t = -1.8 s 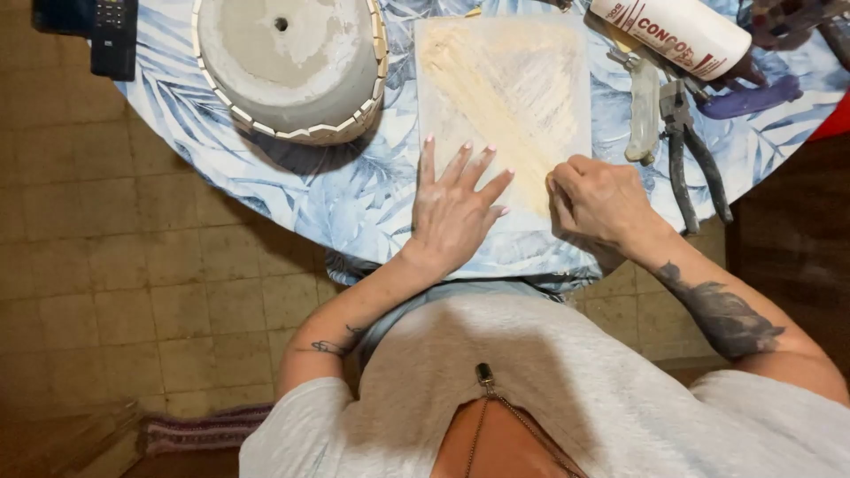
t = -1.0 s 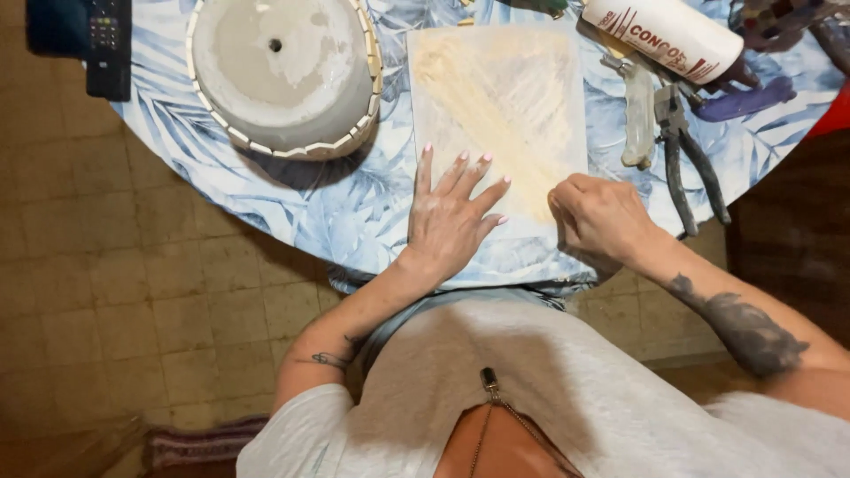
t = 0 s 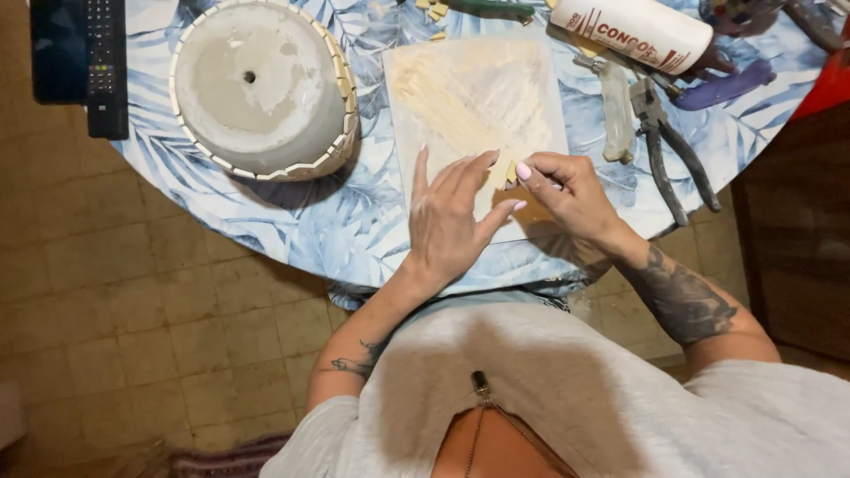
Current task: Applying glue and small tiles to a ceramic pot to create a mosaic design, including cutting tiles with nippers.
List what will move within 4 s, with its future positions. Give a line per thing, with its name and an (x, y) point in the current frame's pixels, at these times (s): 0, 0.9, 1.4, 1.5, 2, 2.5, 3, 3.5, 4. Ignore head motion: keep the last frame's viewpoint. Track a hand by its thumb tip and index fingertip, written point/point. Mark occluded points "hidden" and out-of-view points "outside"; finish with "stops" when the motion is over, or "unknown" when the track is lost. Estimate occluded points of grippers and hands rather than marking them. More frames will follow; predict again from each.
left hand: (519, 204)/(496, 155) (493, 227)/(488, 190) (491, 237)/(487, 197) stops
right hand: (518, 171)/(523, 195) (511, 181)/(519, 192) (420, 82)/(435, 97) (424, 86)/(436, 97) (476, 147)/(490, 145) (543, 205)/(550, 198) (455, 99)/(471, 121) (449, 116)/(459, 115) (537, 202)/(547, 193)

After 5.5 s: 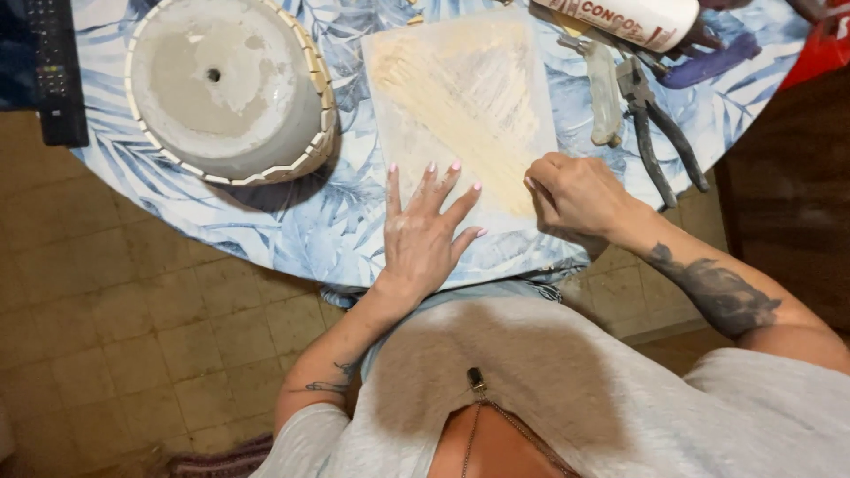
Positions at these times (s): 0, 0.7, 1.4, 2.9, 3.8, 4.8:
left hand: (486, 228)/(481, 190) (488, 233)/(480, 191) (492, 174)/(497, 146) (486, 221)/(489, 184) stops
right hand: (532, 184)/(541, 185) (546, 206)/(552, 205) (507, 148)/(517, 189) (532, 195)/(548, 201) (470, 136)/(476, 133) (426, 85)/(438, 98)

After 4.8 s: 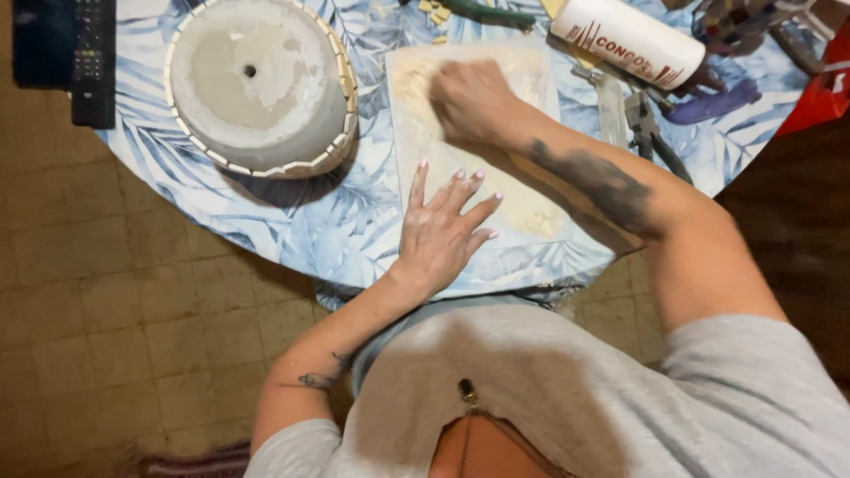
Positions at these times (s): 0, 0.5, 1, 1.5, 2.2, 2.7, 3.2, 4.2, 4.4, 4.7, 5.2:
left hand: (491, 232)/(498, 198) (492, 231)/(496, 197) (499, 234)/(502, 200) (516, 206)/(508, 163) (512, 200)/(518, 170) (493, 228)/(492, 191) (488, 231)/(486, 189) (489, 230)/(487, 192) (487, 229)/(487, 189) (490, 230)/(487, 190) (517, 209)/(514, 165)
right hand: (446, 97)/(456, 110) (460, 109)/(470, 127) (570, 219)/(581, 218) (521, 173)/(527, 202) (514, 176)/(525, 208) (537, 205)/(550, 215) (449, 95)/(468, 109) (537, 218)/(549, 220) (460, 112)/(472, 121) (482, 142)/(490, 140) (524, 180)/(526, 208)

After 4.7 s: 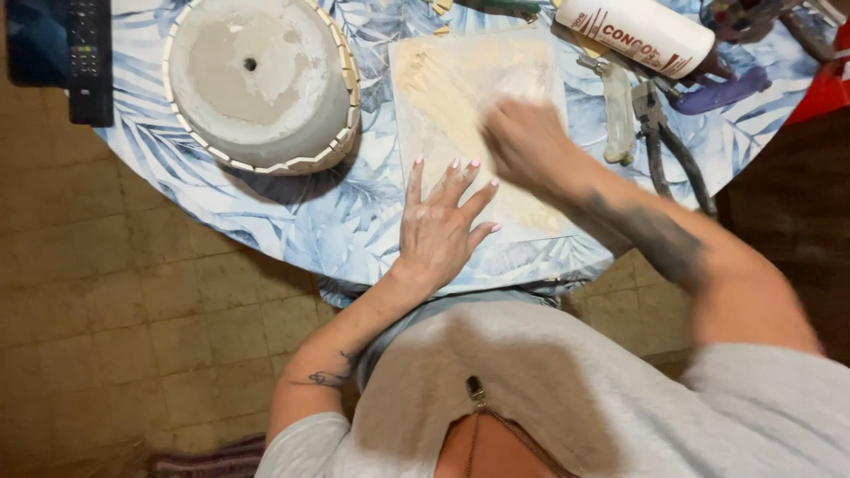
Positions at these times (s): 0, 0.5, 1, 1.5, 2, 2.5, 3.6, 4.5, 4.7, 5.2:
small yellow mosaic tile: hidden (527, 182) (519, 178) (526, 182) (515, 189) (504, 184) (505, 181) (461, 163) (454, 164) (449, 162)
white glue bottle with red lettering: (636, 32) (636, 32) (636, 32) (636, 32) (623, 28) (669, 41) (695, 81) (628, 5) (623, 14) (641, 14)
left hand: (499, 225)/(496, 185) (528, 204)/(524, 159) (514, 192)/(520, 161) (529, 215)/(519, 169) (525, 206)/(514, 189) (520, 193)/(500, 174) (522, 189)/(499, 177) (447, 168)/(484, 163) (441, 168)/(474, 165) (441, 165)/(473, 151)
right hand: (489, 136)/(497, 134) (535, 174)/(537, 203) (536, 171)/(538, 208) (530, 186)/(529, 185) (643, 70)/(659, 51) (688, 68)/outside (638, 137)/(737, 29) (627, 41)/outside (600, 38)/(618, 5) (455, 174)/(454, 167)

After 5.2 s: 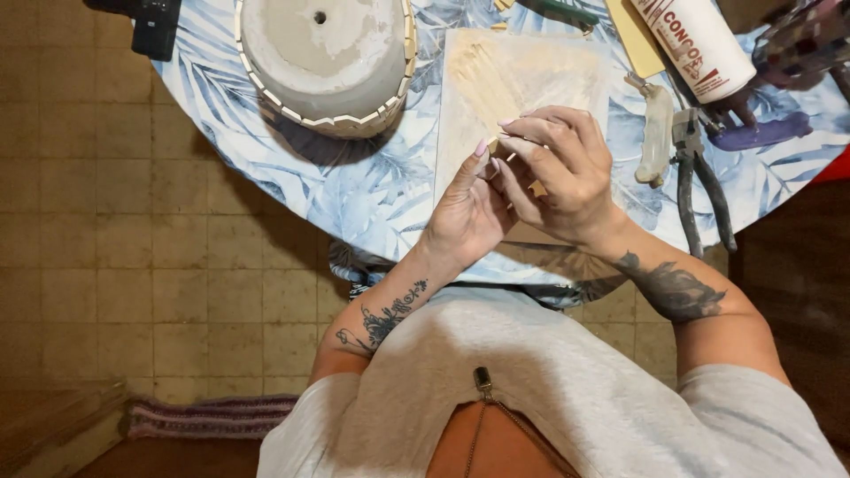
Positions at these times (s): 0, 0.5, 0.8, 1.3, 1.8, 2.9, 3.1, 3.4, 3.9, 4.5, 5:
small yellow mosaic tile: (493, 142) (504, 147) (510, 149) (520, 154) (529, 149) (544, 153) (538, 157) (461, 144) (350, 117) stops
left hand: (482, 147)/(515, 139) (523, 171)/(533, 142) (542, 193)/(555, 157) (526, 168)/(525, 146) (538, 161)/(535, 144) (531, 162)/(547, 140) (514, 156)/(537, 128) (457, 214)/(439, 153) (333, 144)/(240, 116) (344, 125)/(256, 91) (346, 124)/(259, 88)
right hand: (499, 151)/(500, 144) (523, 161)/(528, 157) (546, 180)/(540, 159) (539, 163)/(542, 149) (553, 146)/(550, 154) (565, 150)/(568, 155) (548, 149)/(552, 153) (464, 149)/(469, 132) (358, 121)/(363, 105) (352, 121)/(359, 107) (354, 116)/(369, 103)

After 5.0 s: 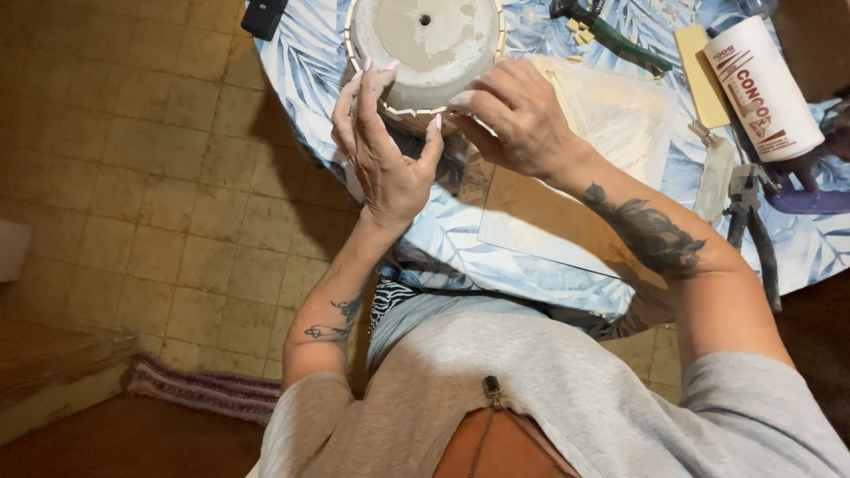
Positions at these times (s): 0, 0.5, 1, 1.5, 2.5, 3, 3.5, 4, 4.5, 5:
gray ceramic pot with mosaic tiles: (425, 46) (427, 47) (427, 47) (427, 47) (430, 40) (443, 32) (622, 105) (629, 139) (567, 151) (575, 212)
left hand: (433, 120)/(373, 73) (389, 133)/(357, 84) (405, 129)/(381, 79) (413, 131)/(385, 83) (411, 145)/(336, 12) (442, 129)/(410, 11) (598, 50)/outside (498, 36)/(568, 43) (464, 108)/(544, 96) (475, 146)/(546, 137)
right hand: (446, 113)/(461, 104) (446, 166)/(444, 120) (443, 156)/(446, 109) (443, 154)/(447, 107) outside outside (731, 53)/(664, 50) (715, 55)/(645, 65) (705, 30)/(603, 79) (707, 103)/(608, 141)

